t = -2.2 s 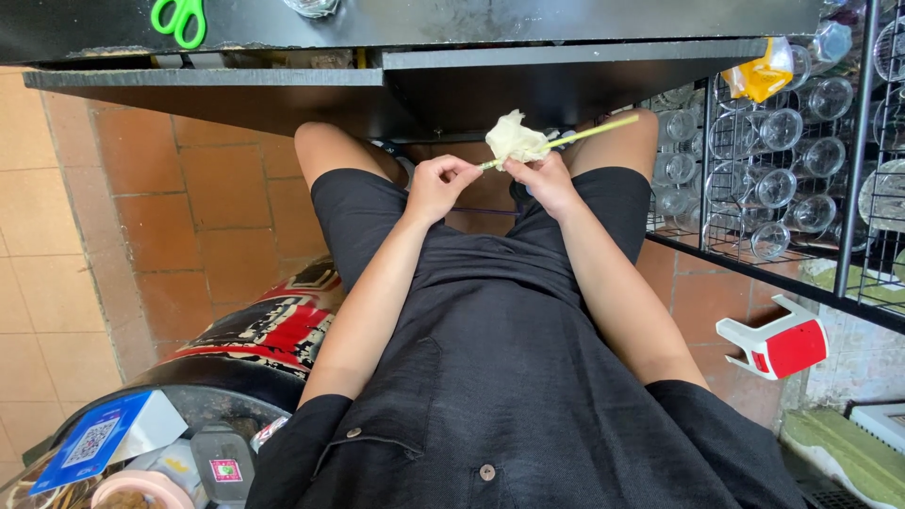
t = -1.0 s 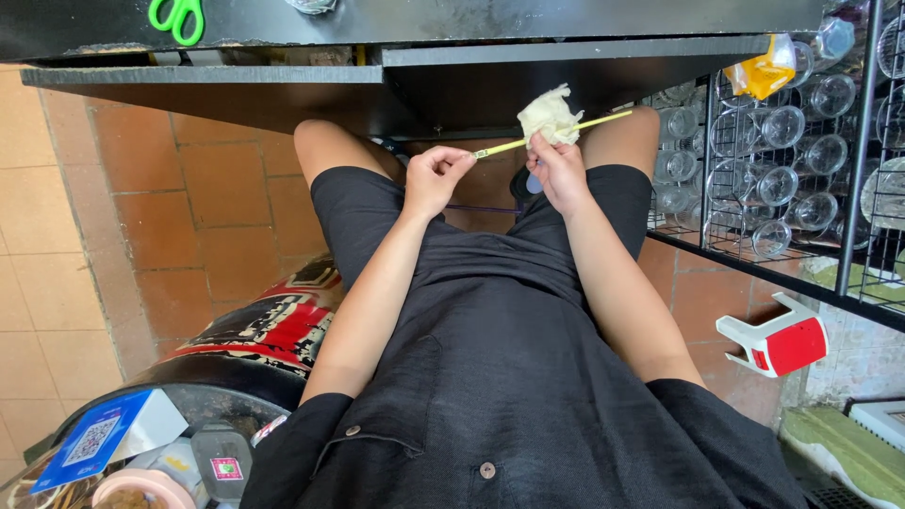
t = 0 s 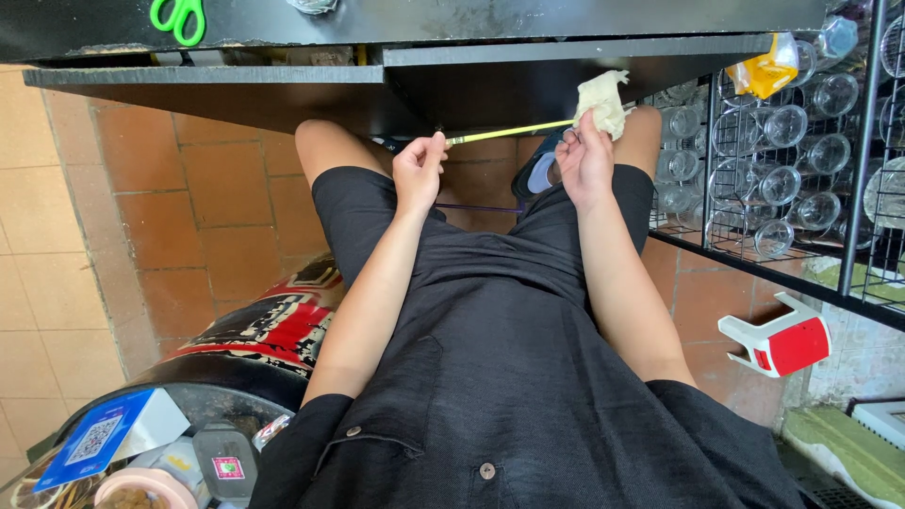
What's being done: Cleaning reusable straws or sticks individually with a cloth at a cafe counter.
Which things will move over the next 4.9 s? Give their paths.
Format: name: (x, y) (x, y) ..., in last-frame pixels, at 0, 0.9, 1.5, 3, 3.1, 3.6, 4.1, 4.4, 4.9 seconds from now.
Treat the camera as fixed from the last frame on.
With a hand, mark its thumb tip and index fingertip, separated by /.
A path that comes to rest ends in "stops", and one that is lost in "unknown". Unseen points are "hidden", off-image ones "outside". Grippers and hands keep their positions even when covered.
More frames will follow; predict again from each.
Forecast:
crumpled white cloth: (601, 105) (501, 150) (584, 108) (492, 146) (491, 145) (495, 148) (491, 144) (508, 150) (534, 148)
yellow chopstick: (518, 130) (567, 151) (521, 134) (567, 157) (566, 147) (548, 138) (571, 165) (573, 169) (568, 153)
left hand: (442, 139)/(448, 140) (479, 169)/(480, 176) (444, 137)/(452, 155) (481, 170)/(479, 172) (482, 173)/(482, 175) (474, 159)/(473, 163) (478, 166)/(488, 170) stops
right hand: (592, 110)/(582, 115) (489, 171)/(493, 149) (576, 117)/(567, 119) (494, 154)/(491, 179) (497, 151)/(492, 175) (537, 126)/(525, 113) (479, 199)/(477, 180) (485, 177)/(483, 159) (552, 131)/(513, 150)

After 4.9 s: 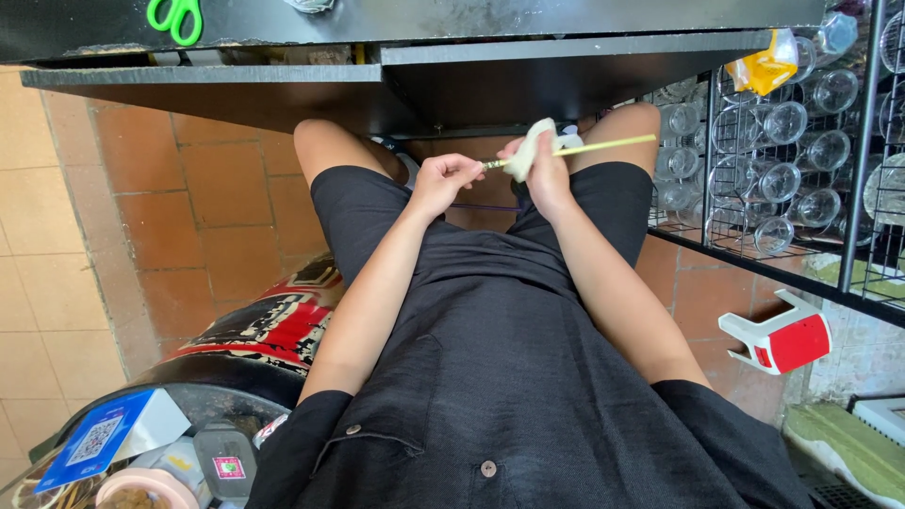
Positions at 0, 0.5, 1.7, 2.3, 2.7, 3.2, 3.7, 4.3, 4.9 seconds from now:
crumpled white cloth: (532, 147) (520, 145) (600, 118) (590, 122) (542, 128) (544, 126) (576, 117) (509, 143) (579, 112)
yellow chopstick: (566, 151) (561, 143) (522, 137) (518, 142) (540, 142) (540, 138) (523, 137) (560, 140) (530, 136)
left hand: (479, 166)/(486, 169) (476, 162)/(482, 162) (447, 141)/(450, 141) (446, 139)/(453, 165) (474, 163)/(474, 162) (473, 159)/(471, 168) (446, 141)/(451, 158) (481, 167)/(483, 171) (457, 145)/(462, 158)
right hand: (549, 129)/(511, 149) (496, 172)/(499, 139) (611, 114)/(583, 109) (604, 118)/(572, 109) (551, 124)/(520, 125) (552, 119)/(522, 121) (587, 114)/(555, 107) (510, 145)/(499, 141) (593, 110)/(572, 104)

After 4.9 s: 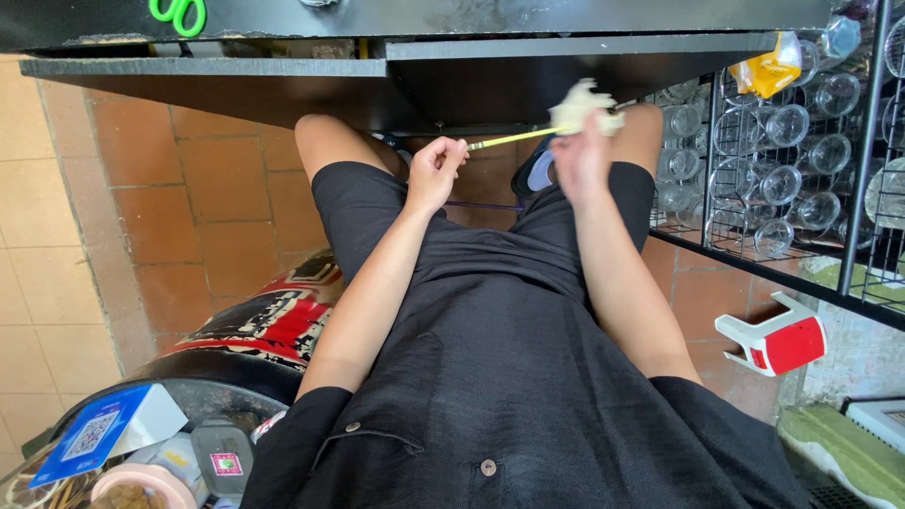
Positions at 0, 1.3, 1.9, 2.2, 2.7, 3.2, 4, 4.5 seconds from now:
crumpled white cloth: (584, 110) (552, 121) (506, 147) (605, 111) (614, 111) (510, 147) (513, 146) (608, 118)
yellow chopstick: (534, 134) (552, 134) (563, 143) (541, 135) (540, 136) (562, 140) (564, 144) (554, 138)
left hand: (461, 141)/(466, 155) (477, 161)/(477, 154) (483, 169)/(484, 166) (472, 152)/(474, 153) (470, 152)/(472, 152) (485, 169)/(483, 163) (478, 162)/(478, 158) (475, 161)/(477, 154)
right hand: (598, 109)/(577, 103) (549, 125)/(535, 118) (505, 152)/(495, 146) (614, 111)/(592, 102) (630, 112)/(603, 104) (509, 155)/(499, 148) (510, 150)/(500, 143) (612, 121)/(598, 112)

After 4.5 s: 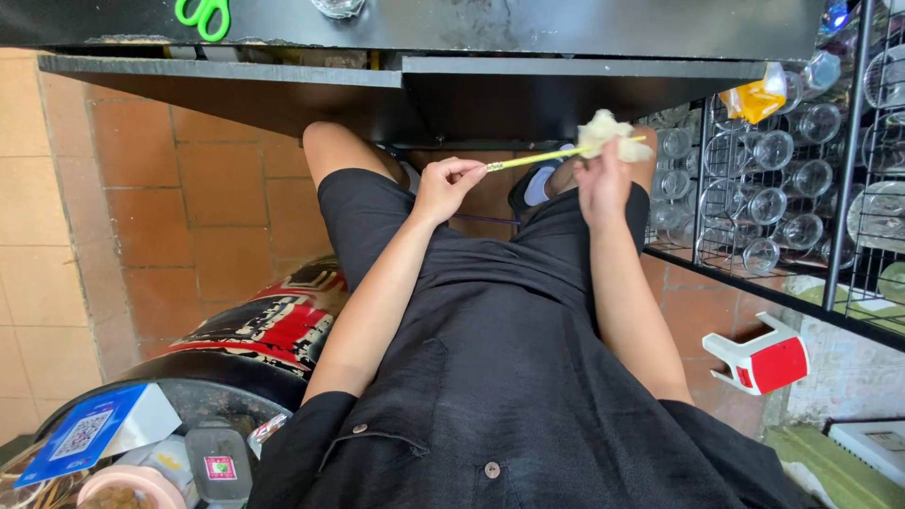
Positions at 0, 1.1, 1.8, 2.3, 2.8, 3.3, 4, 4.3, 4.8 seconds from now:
crumpled white cloth: (609, 137) (509, 164) (552, 146) (616, 126) (610, 158) (557, 166) (544, 161) (544, 162) (549, 172)
yellow chopstick: (559, 154) (568, 145) (568, 135) (567, 142) (559, 62) outside outside stops
pink chopstick: hidden hidden hidden hidden hidden hidden hidden outside (279, 139)
left hand: (483, 172)/(485, 166) (486, 181)/(486, 180) (486, 180)/(489, 177) (485, 179)/(488, 176) (458, 121)/(459, 114) outside outside outside (215, 143)/(219, 149)
right hand: (613, 140)/(601, 132) (507, 170)/(496, 170) (546, 147)/(531, 147) (614, 117)/(597, 104) (611, 154)/(608, 134) (556, 162)/(546, 153) (542, 169)/(538, 154) (542, 169)/(538, 157) (544, 176)/(543, 161)

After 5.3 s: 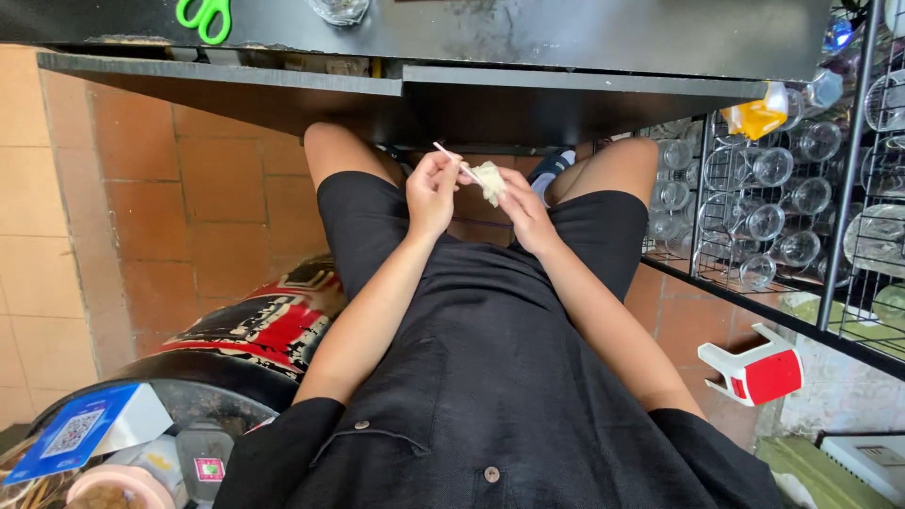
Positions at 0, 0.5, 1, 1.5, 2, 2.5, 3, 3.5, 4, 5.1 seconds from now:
crumpled white cloth: (489, 181) (479, 197) (490, 193) (485, 196) (489, 197) (492, 195) (490, 198) (492, 196) (495, 194) (520, 176)
pink chopstick: (465, 168) (464, 171) (441, 159) (432, 162) (460, 165) (444, 162) (460, 172) (457, 167) (452, 166) (532, 158)
left hand: (454, 162)/(459, 160) (445, 157)/(450, 154) (412, 144)/(412, 135) (412, 142)/(415, 139) (449, 158)/(454, 148) (419, 145)/(423, 136) (439, 151)/(445, 138) (423, 145)/(429, 132) (413, 143)/(412, 137) (491, 187)/(502, 185)
right hand: (503, 191)/(488, 179) (485, 197)/(484, 196) (490, 195)/(492, 196) (488, 197)/(483, 188) (490, 197)/(485, 190) (492, 196)/(489, 194) (490, 198)/(489, 198) (492, 196)/(489, 203) (494, 196)/(493, 197) (516, 172)/(509, 166)

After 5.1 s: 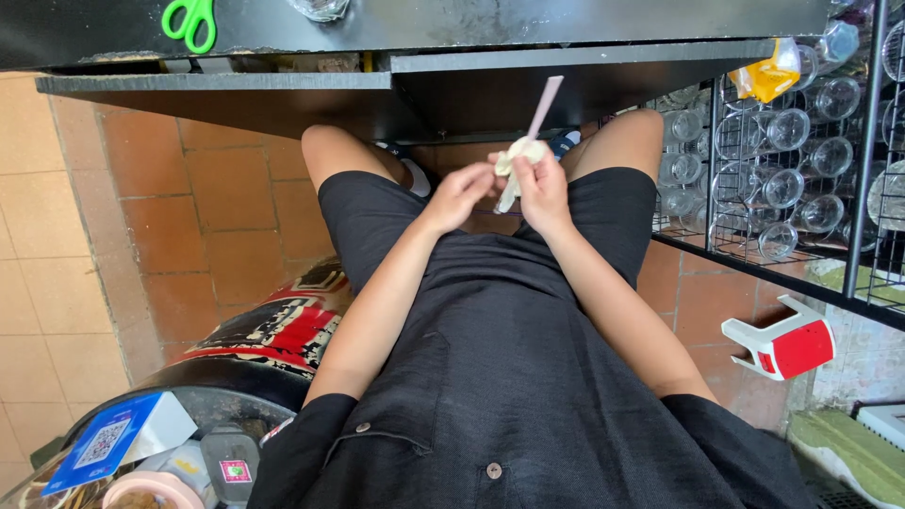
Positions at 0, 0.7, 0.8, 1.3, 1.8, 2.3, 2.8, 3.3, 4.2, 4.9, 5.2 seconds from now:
crumpled white cloth: (519, 160) (584, 135) (563, 141) (588, 132) (600, 132) (561, 139) (581, 130) (546, 144) (601, 125) (568, 133) (596, 126)
pink chopstick: (530, 140) (546, 149) (553, 145) (541, 146) (546, 145) (547, 140) (546, 138) (551, 133) (528, 143) (538, 139) (518, 137)
left hand: (490, 174)/(502, 171) (486, 178)/(490, 168) (487, 180)/(492, 171) (477, 164)/(484, 168) (472, 165)/(481, 157) (471, 162)/(481, 158) (472, 164)/(474, 154) (481, 180)/(482, 178) (454, 148)/(458, 175) (466, 159)/(466, 155) (441, 145)/(443, 142)
right hand: (515, 156)/(507, 151) (592, 129)/(579, 120) (570, 133)/(560, 127) (587, 129)/(578, 122) (602, 125)/(591, 120) (566, 132)/(556, 123) (586, 125)/(579, 114) (541, 141)/(535, 134) (608, 120)/(597, 113) (567, 129)/(557, 124) (604, 121)/(593, 116)

